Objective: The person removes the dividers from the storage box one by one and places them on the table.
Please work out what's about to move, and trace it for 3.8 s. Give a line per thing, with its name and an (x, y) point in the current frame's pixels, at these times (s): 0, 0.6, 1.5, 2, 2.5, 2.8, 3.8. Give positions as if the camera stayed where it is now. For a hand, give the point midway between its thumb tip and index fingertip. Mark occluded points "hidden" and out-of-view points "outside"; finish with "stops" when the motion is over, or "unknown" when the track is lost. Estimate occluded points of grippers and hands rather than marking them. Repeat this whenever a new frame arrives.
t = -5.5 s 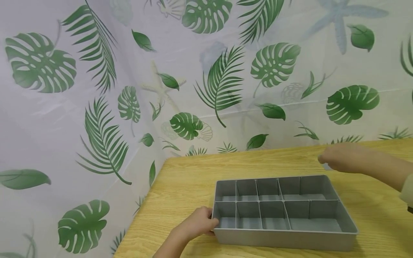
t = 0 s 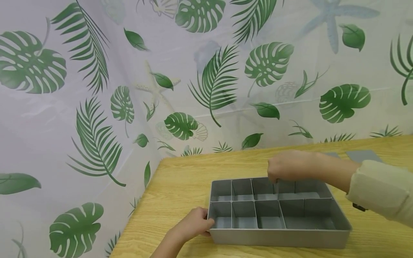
gray plastic divider: hidden (279, 184) (296, 168) (319, 159) (332, 160) (330, 166) (331, 179)

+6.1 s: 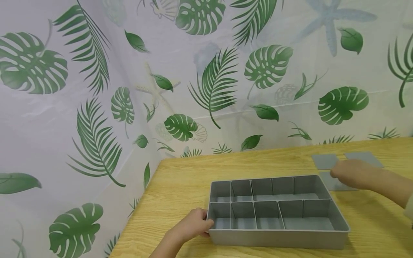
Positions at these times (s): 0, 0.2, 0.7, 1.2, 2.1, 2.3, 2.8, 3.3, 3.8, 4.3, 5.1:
right hand: (335, 175) (332, 176) (327, 179) (324, 177) (304, 181) (299, 184) (288, 192) (280, 204) (279, 211) (284, 213) (283, 211)

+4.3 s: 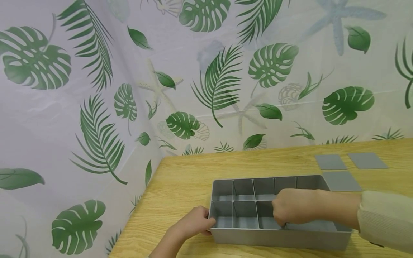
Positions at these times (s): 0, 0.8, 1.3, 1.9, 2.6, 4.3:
gray plastic divider: (284, 223) (284, 224) (284, 222) (284, 220) (285, 217) (312, 179)
right hand: (286, 215) (286, 213) (288, 208) (289, 202) (287, 201) (320, 166)

